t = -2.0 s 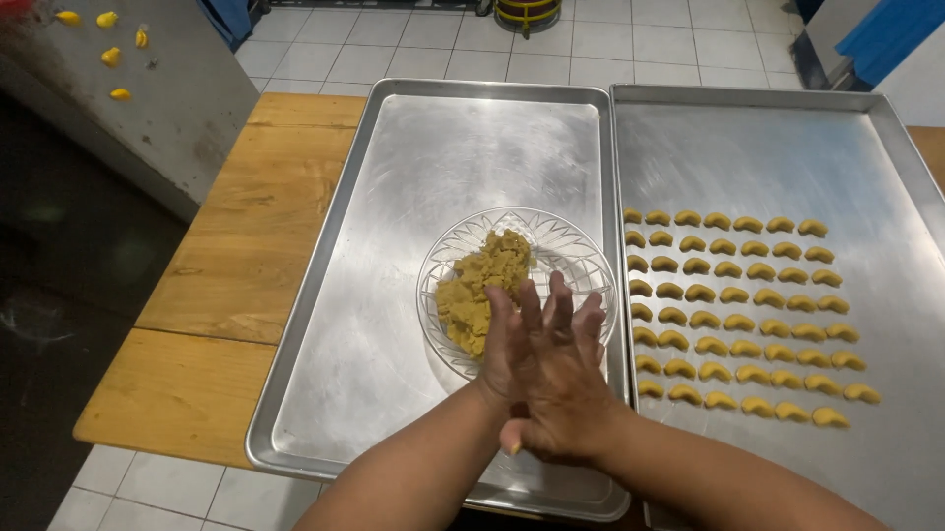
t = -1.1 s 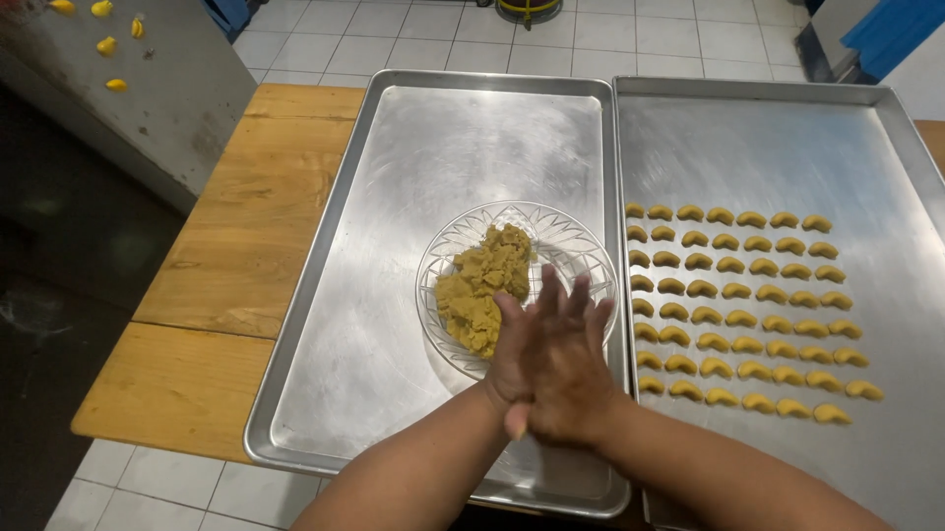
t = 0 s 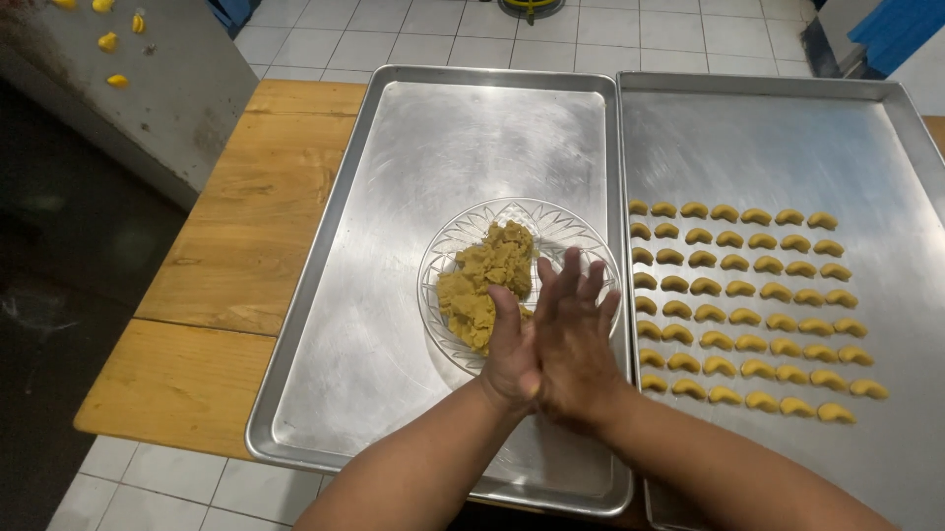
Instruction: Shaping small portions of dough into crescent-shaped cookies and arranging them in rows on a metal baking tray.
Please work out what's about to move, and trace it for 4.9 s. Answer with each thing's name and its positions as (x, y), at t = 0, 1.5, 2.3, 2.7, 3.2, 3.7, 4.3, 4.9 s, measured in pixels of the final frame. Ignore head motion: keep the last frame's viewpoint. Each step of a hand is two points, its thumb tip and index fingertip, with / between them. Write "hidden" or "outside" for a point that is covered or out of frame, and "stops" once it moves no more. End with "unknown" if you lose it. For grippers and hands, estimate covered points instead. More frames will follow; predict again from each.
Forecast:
small yellow dough piece: hidden (553, 332) (751, 391) (862, 424) (883, 415) (863, 412) (883, 412) (883, 412)
left hand: (488, 285)/(581, 242) (473, 274)/(557, 245) (746, 353)/(724, 326) (846, 380)/(805, 351) (830, 413)/(821, 385) (831, 419)/(824, 390) (827, 403)/(812, 372) (536, 250)/(532, 228)
right hand: (519, 389)/(542, 277) (574, 326)/(573, 307) (727, 417)/(720, 422) (868, 435)/(869, 410) (892, 421)/(893, 405) (879, 419)/(871, 396) (938, 422)/(898, 390) (636, 352)/(625, 335)

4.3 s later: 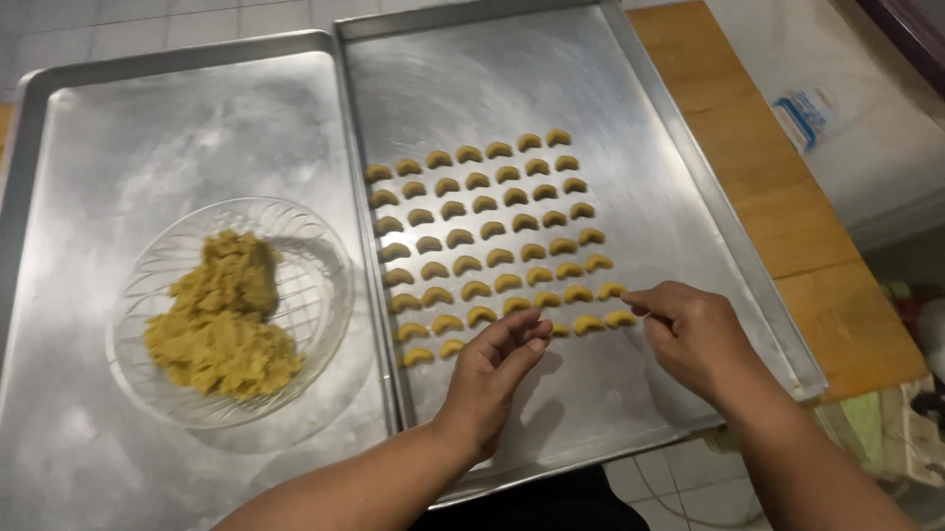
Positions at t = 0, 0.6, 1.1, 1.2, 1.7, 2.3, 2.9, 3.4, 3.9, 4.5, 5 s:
small yellow dough piece: hidden hidden hidden hidden hidden (259, 333) (239, 359) (215, 350) (191, 341) hidden hidden
left hand: (538, 344)/(537, 311) (179, 287)/(180, 258) (176, 285)/(182, 264) (181, 284)/(183, 263) (182, 285)/(185, 264) (175, 296)/(256, 262) (135, 302)/(258, 261) (193, 285)/(273, 259) (42, 319)/(166, 236) (104, 304)/(165, 243) (153, 293)/(166, 249)
right hand: (653, 318)/(624, 298) (358, 354)/(342, 340) (309, 358)/(288, 332) (312, 357)/(295, 334) (322, 343)/(327, 331) (322, 348)/(244, 330) (259, 348)/(233, 350) (215, 346)/(205, 344) (308, 355)/(281, 347) (212, 342)/(186, 332) (196, 346)/(201, 340)

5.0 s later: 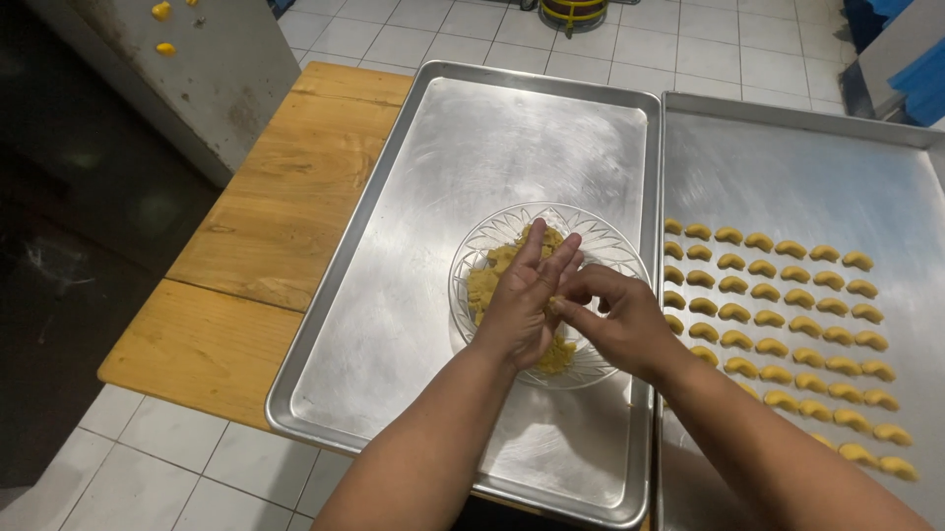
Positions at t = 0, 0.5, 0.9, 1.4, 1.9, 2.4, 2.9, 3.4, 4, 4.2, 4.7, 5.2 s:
small yellow dough piece: hidden (520, 297) (562, 320) hidden hidden hidden hidden hidden hidden (581, 355) hidden hidden
left hand: (559, 255)/(536, 222) (469, 235)/(528, 211) (490, 260)/(571, 242) (497, 252)/(602, 260) (501, 238)/(624, 248) (520, 401)/(566, 263) (503, 388)/(559, 266) (512, 275)/(603, 265) (504, 269)/(622, 274) (496, 257)/(621, 240) (521, 289)/(583, 255) (514, 277)/(610, 237)
right hand: (549, 306)/(553, 303) (566, 330)/(562, 319) (571, 284)/(571, 234) (525, 310)/(579, 221) (543, 311)/(590, 235) (537, 367)/(584, 246) (548, 353)/(586, 250) (507, 409)/(548, 275) (540, 392)/(587, 264) (584, 329)/(615, 232) (571, 307)/(635, 223) (573, 352)/(618, 237)

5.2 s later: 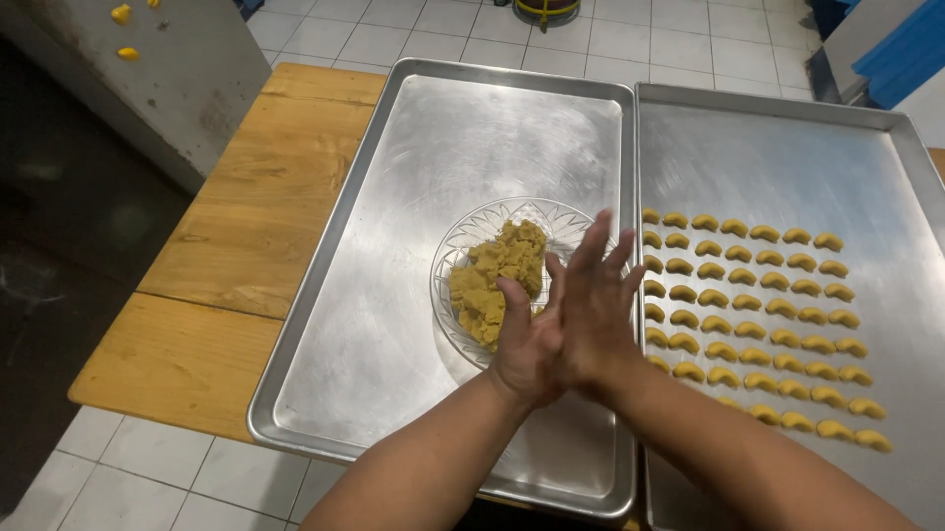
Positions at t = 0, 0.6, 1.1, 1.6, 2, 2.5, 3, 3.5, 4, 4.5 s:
small yellow dough piece: hidden hidden hidden hidden hidden (550, 318) (573, 335) (685, 378) (891, 366) (899, 247)
left hand: (492, 271)/(586, 226) (491, 278)/(582, 238) (494, 290)/(562, 245) (489, 263)/(580, 213) (493, 266)/(582, 226) (462, 267)/(532, 240) (548, 266)/(569, 233) (660, 319)/(692, 295) (909, 325)/(866, 304) (883, 340)/(876, 323)
right hand: (555, 343)/(595, 227) (539, 308)/(603, 222) (540, 320)/(583, 245) (536, 321)/(601, 231) (533, 318)/(588, 234) (564, 337)/(565, 307) (575, 342)/(570, 326) (697, 396)/(690, 361) (897, 373)/(891, 356) (902, 250)/(901, 246)

